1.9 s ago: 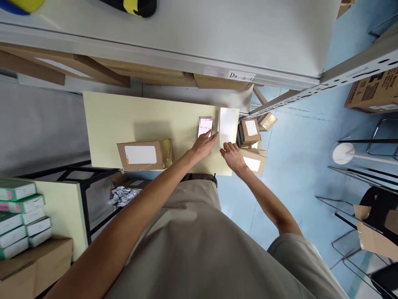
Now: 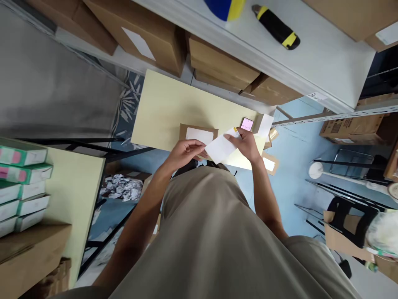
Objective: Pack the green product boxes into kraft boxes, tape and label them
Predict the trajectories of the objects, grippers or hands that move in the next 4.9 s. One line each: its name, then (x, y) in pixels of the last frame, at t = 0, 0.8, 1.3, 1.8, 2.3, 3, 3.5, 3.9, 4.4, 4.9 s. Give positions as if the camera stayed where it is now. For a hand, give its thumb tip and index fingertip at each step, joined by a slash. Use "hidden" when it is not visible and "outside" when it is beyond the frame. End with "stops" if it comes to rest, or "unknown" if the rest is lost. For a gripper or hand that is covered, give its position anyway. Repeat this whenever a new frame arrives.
white shipping label: (222, 147) (171, 148) (161, 128) (188, 135) (177, 138) (185, 148) (196, 139) (199, 136) stops
label backing paper: hidden (177, 146) (147, 118) hidden hidden hidden hidden hidden hidden hidden
left hand: (208, 147)/(207, 148) (176, 147)/(182, 147) (141, 122)/(140, 123) unknown
right hand: (225, 134)/(231, 140) (175, 147)/(181, 149) (192, 137)/(198, 143) (202, 140)/(206, 145) (188, 160)/(188, 156) (199, 161)/(196, 162) (209, 141)/(212, 148) (211, 140)/(212, 144) stops

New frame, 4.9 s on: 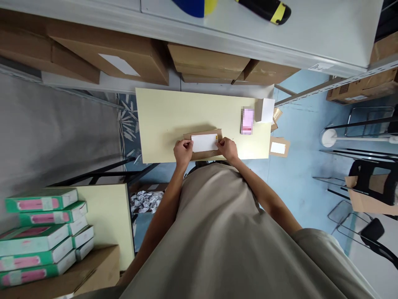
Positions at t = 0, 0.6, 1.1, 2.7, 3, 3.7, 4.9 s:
small sealed kraft box: (203, 145) (203, 145) (203, 145) (283, 144) (284, 146) stops
white shipping label: (205, 143) (207, 142) (204, 143) (284, 143) (285, 145) (288, 147) (288, 147)
left hand: (192, 141)/(192, 143) (191, 142)/(190, 139) (190, 142)/(181, 135) (276, 151)/(272, 144) unknown
right hand: (218, 143)/(218, 145) (191, 158)/(191, 140) (209, 160)/(213, 143) unknown

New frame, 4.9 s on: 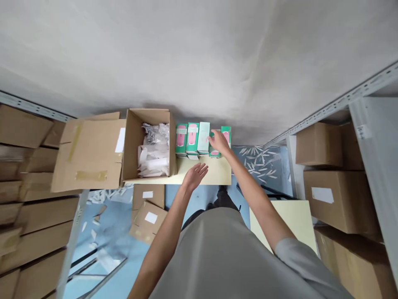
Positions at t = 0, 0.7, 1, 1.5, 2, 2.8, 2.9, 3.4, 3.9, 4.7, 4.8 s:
green product box: (204, 137) (211, 163) (235, 180) (273, 253) (300, 271) (308, 272) (307, 273) (308, 280) (307, 276) (299, 263) (297, 266)
left hand: (201, 163)/(202, 162) (204, 172)/(206, 173) (219, 183)/(219, 181) (282, 261)/(292, 264) outside/(317, 284) outside/(302, 283) outside/(300, 283) outside outside/(299, 285) (298, 287)/(294, 291) (299, 289)/(294, 289)
right hand: (209, 137)/(209, 131) (217, 151)/(215, 142) (244, 192)/(253, 181) (257, 265)/(273, 268) outside/(294, 293) outside/(322, 287) outside/(322, 288) outside/(326, 297) outside outside outside

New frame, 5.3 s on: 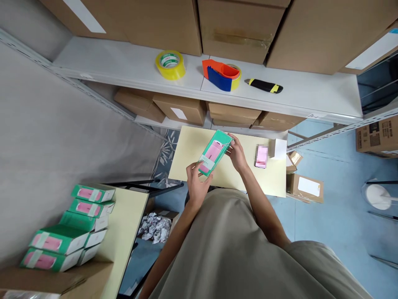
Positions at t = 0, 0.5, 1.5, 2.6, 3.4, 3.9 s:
green product box: (214, 153) (218, 157) (228, 158) (215, 162) (190, 156) (184, 145)
left hand: (212, 172)/(204, 162) (206, 167)/(214, 170) (219, 164)/(219, 162) (203, 165)/(200, 160) (191, 166)/(186, 163) (160, 195)/(161, 191)
right hand: (231, 140)/(227, 135) (226, 139)/(225, 138) (226, 173)/(225, 161) (229, 152)/(227, 155) (188, 146)/(184, 141) (181, 173)/(180, 174)

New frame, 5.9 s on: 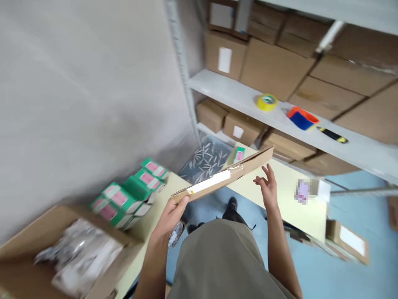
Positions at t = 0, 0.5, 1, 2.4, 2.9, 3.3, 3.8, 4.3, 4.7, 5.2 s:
folding kraft box with split label: (223, 175) (283, 172) (274, 171) (276, 177) (276, 177) (272, 178) (273, 179) (271, 173) (275, 168) (275, 168)
left hand: (200, 190)/(202, 189) (257, 157)/(250, 155) (264, 169)/(255, 160) (262, 169)/(256, 161) (263, 171)/(255, 162) (261, 170)/(257, 171) (259, 170)/(255, 170) (259, 163)/(253, 164) (270, 147)/(265, 144) (297, 128)/(300, 125)
right hand: (257, 178)/(264, 165) (301, 186)/(300, 183) (295, 182)/(288, 178) (293, 180)/(294, 174) (291, 179)/(292, 172) (291, 180)/(281, 177) (296, 182)/(279, 181) (290, 173)/(281, 174) (298, 155)/(300, 151) (299, 117)/(300, 112)

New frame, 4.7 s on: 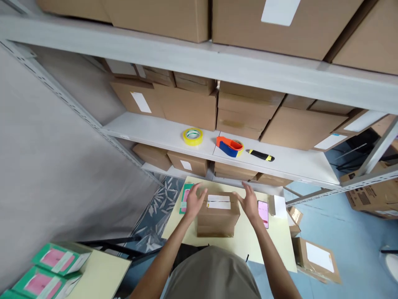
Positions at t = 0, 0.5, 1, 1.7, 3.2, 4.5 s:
blue and orange tape dispenser: (229, 147) (229, 146) (217, 200) (217, 229) (228, 210) (237, 212)
left hand: (206, 188)/(204, 183) (219, 167)/(221, 162) (211, 218)/(209, 215) (211, 211)/(209, 213) (188, 212)/(188, 216) (209, 209)/(209, 199)
right hand: (235, 191)/(241, 182) (225, 149)/(227, 144) (212, 215)/(214, 208) (219, 245)/(219, 235) (224, 211)/(235, 214) (232, 213)/(243, 217)

